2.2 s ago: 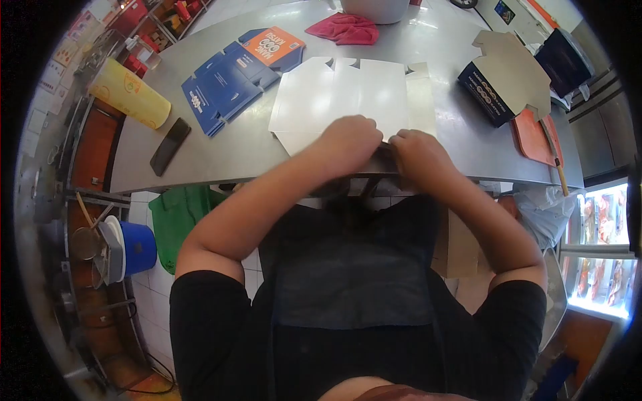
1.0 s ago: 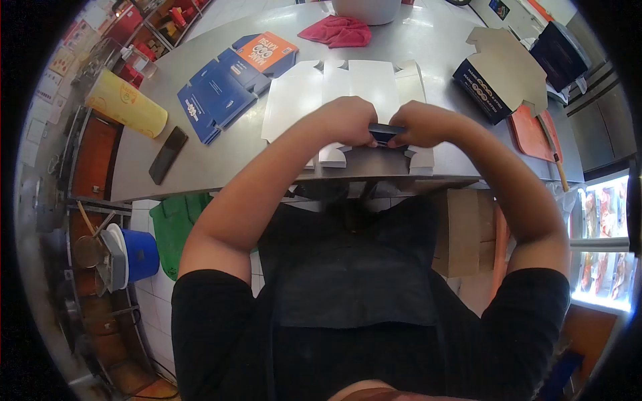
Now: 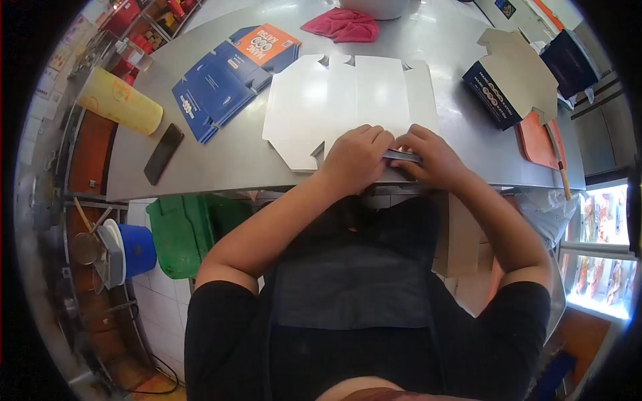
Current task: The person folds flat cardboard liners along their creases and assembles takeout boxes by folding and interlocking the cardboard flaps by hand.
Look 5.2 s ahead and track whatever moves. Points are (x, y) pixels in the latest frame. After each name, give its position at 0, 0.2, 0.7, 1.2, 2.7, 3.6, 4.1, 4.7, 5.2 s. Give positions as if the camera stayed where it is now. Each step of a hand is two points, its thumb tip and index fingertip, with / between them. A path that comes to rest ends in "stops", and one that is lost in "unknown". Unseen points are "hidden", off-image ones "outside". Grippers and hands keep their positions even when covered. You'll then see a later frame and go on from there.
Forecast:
stack of flat white-and-blue cardboard box blanks: (350, 108) (350, 108) (352, 108) (353, 107) (365, 67) (345, 119) (341, 129) (340, 124) (340, 121)
left hand: (385, 157)/(387, 147) (379, 164)/(386, 149) (372, 173)/(378, 155) (375, 169)/(377, 149) (292, 102)/(276, 76) (293, 111)/(291, 113) (291, 122)/(266, 101) (362, 181)/(360, 174) (373, 167)/(356, 161)
right hand: (398, 167)/(400, 149) (393, 173)/(397, 146) (397, 171)/(399, 147) (402, 166)/(404, 143) (421, 112)/(427, 101) (412, 128)/(435, 103) (401, 191)/(396, 170) (411, 181)/(409, 166) (405, 164)/(413, 158)

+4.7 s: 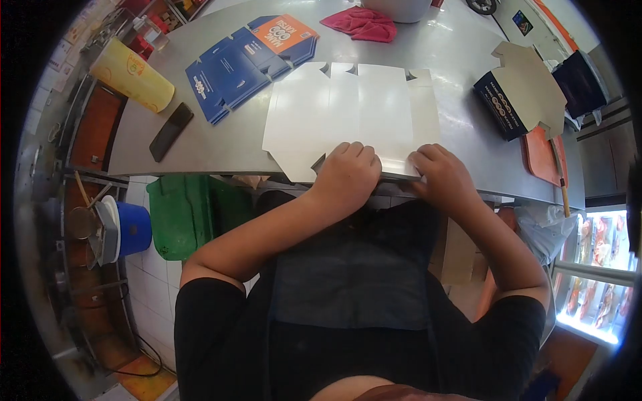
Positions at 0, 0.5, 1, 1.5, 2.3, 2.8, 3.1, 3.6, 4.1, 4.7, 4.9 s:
left hand: (368, 175)/(367, 168) (380, 162)/(364, 154) (390, 145)/(363, 134) (382, 144)/(372, 100) (413, 172)/(413, 105) (417, 155)/(405, 122) (416, 140)/(400, 126) (409, 135)/(404, 116) (409, 136)/(414, 107) (405, 132)/(407, 104) (405, 141)/(405, 105)
right hand: (416, 179)/(415, 164) (412, 162)/(420, 157) (400, 146)/(418, 150) (403, 149)/(418, 120) (405, 143)/(401, 84) (430, 201)/(429, 167) (427, 188)/(423, 158) (425, 148)/(435, 143) (418, 142)/(423, 102) (409, 107)/(410, 94) (407, 101)/(408, 92)

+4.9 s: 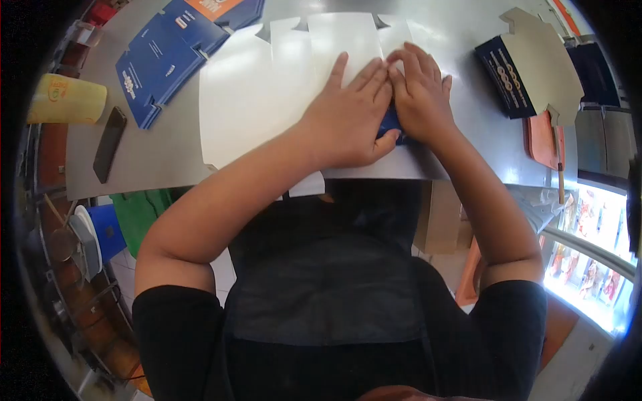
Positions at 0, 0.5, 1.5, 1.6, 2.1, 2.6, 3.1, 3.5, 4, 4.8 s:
stack of flat white-and-blue cardboard box blanks: (309, 88) (309, 95) (319, 120) (329, 117) (372, 29) (362, 25) (318, 107) (328, 119) (329, 125) (328, 117)
left hand: (389, 127)/(389, 77) (391, 165)/(392, 121) (225, 96)/(232, 102) (233, 91)/(239, 99) (195, 96)/(192, 46) (263, 86)/(246, 49) (262, 86)/(268, 95) (246, 114)/(211, 93) (311, 192)/(317, 168) (319, 173)/(307, 160)
right hand: (392, 71)/(393, 58) (418, 113)/(415, 106) (447, 112)/(454, 102) (462, 111)/(458, 103) (531, 87)/(527, 69) (479, 70)/(479, 63) (361, 185)/(368, 128) (340, 204)/(341, 183) (338, 193)/(344, 186) (339, 170)/(351, 156)

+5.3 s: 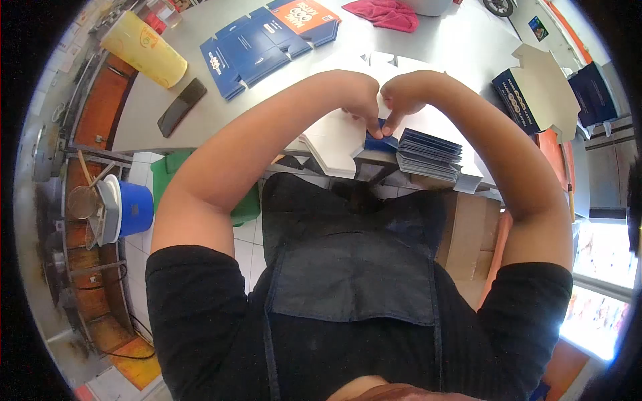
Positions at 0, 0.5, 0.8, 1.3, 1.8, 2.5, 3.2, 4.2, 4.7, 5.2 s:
stack of flat white-and-blue cardboard box blanks: (381, 108) (382, 105) (384, 104) (389, 99) (415, 103) (397, 92) (403, 84) (412, 75) (398, 115) (404, 112)
left hand: (375, 140)/(356, 118) (373, 146)/(363, 119) (371, 139)/(364, 113) (373, 150)/(380, 125) (357, 98)/(362, 82) (330, 78)/(304, 78) (335, 85)/(329, 72) (342, 73)/(338, 66) (352, 95)/(351, 105) (351, 77)/(346, 90)
right hand: (392, 139)/(398, 110) (390, 139)/(396, 112) (387, 137)/(393, 111) (395, 133)/(397, 109) (424, 145)/(447, 112) (456, 88)/(476, 84) (483, 88)/(490, 91) (509, 91)/(517, 83) (377, 187)/(380, 158) (378, 180)/(392, 139)

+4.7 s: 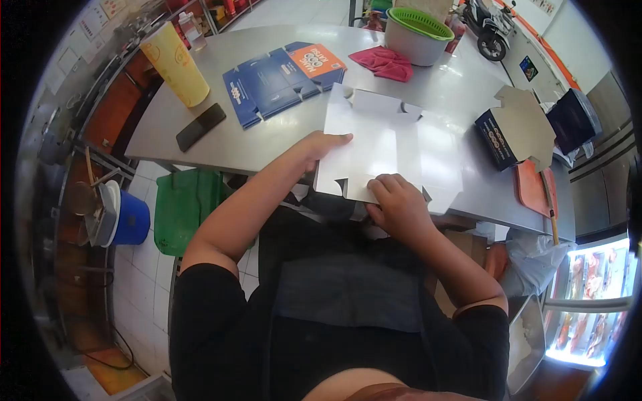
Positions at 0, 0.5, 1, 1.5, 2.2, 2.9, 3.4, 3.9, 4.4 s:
stack of flat white-and-blue cardboard box blanks: (388, 152) (394, 150) (392, 146) (392, 148) (394, 145) (397, 142) stops
left hand: (352, 135)/(350, 144) (352, 119)/(347, 131) (344, 119)/(338, 135) (334, 112)/(341, 129) (347, 117)/(342, 132) (335, 122)/(357, 130) (328, 125)/(362, 133) (329, 124)/(331, 132) (350, 150)/(346, 133)
right hand: (368, 212)/(372, 187) (370, 206)/(383, 172) (374, 200)/(382, 169) (340, 191)/(349, 154) (351, 195)/(352, 165) (351, 190)/(352, 163) (350, 190)/(354, 164) (382, 193)/(386, 163) (384, 193)/(387, 166)

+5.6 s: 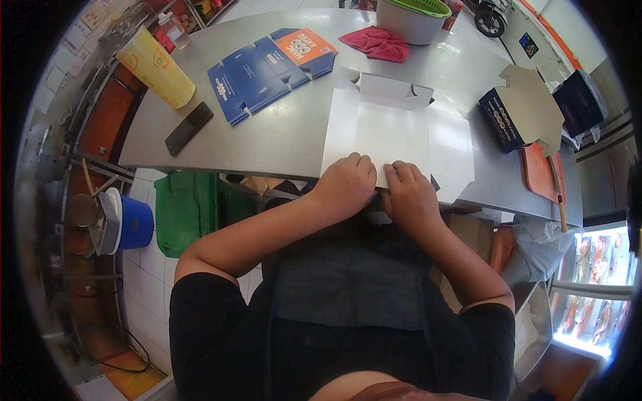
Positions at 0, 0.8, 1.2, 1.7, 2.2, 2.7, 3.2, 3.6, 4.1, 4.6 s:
stack of flat white-and-blue cardboard box blanks: (398, 138) (395, 127) (393, 125) (404, 134) (402, 136) (400, 135) (396, 136) (388, 138) (392, 132) (395, 132)
left hand: (360, 185)/(362, 177) (379, 149)/(362, 145) (372, 149)/(366, 122) (395, 174)/(389, 167) (390, 177)/(382, 168) (397, 156)/(395, 131) (383, 196)/(376, 160) (321, 195)/(326, 172) (328, 157)/(326, 152) (332, 157)/(321, 130)
right hand: (386, 193)/(389, 171) (383, 154)/(400, 150) (387, 150)/(397, 113) (422, 201)/(422, 172) (423, 181)/(425, 173) (418, 165)/(424, 127) (387, 206)/(387, 159) (339, 196)/(348, 173) (341, 167)/(344, 160) (343, 159)/(357, 140)

